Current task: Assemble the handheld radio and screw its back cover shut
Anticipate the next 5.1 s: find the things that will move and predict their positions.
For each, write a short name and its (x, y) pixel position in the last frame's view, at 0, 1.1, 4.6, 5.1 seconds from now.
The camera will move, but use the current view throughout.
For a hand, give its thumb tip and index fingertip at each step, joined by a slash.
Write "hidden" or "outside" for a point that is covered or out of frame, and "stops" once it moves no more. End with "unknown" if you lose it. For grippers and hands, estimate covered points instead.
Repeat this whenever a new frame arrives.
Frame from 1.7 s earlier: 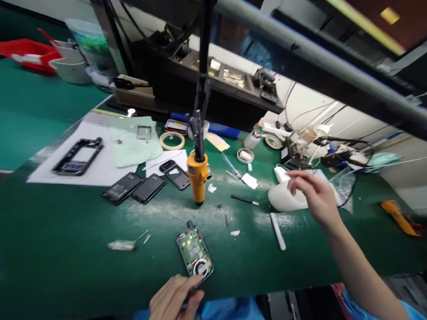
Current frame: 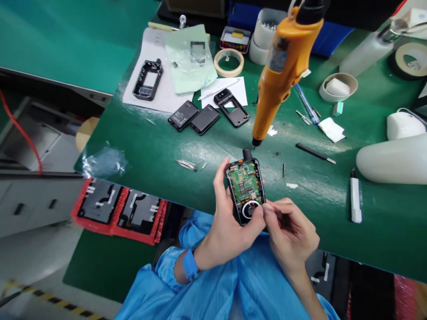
open handheld radio with green circuit board: (246, 189) (246, 192) (246, 196) (249, 199)
left hand: (266, 201)/(228, 158) (270, 198)/(226, 158) (256, 214)/(225, 158) (260, 218)/(229, 161)

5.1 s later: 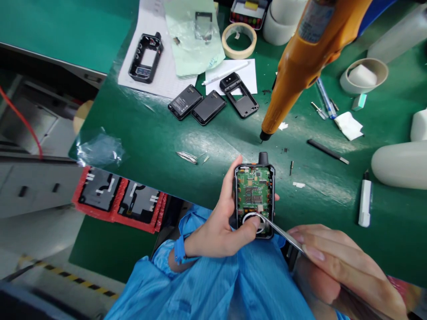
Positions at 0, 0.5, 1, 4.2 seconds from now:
left hand: (267, 222)/(234, 156) (263, 217)/(238, 155) (258, 210)/(231, 154) (266, 215)/(239, 155)
right hand: (323, 287)/(308, 249) (299, 278)/(294, 239) (297, 275)/(299, 242) (319, 284)/(314, 244)

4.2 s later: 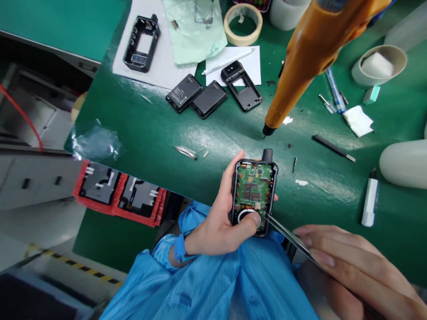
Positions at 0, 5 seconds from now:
metal tweezers: (316, 260) (301, 262)
left hand: (267, 215)/(240, 151) (260, 207)/(237, 150)
right hand: (322, 288)/(319, 248) (302, 273)/(287, 238)

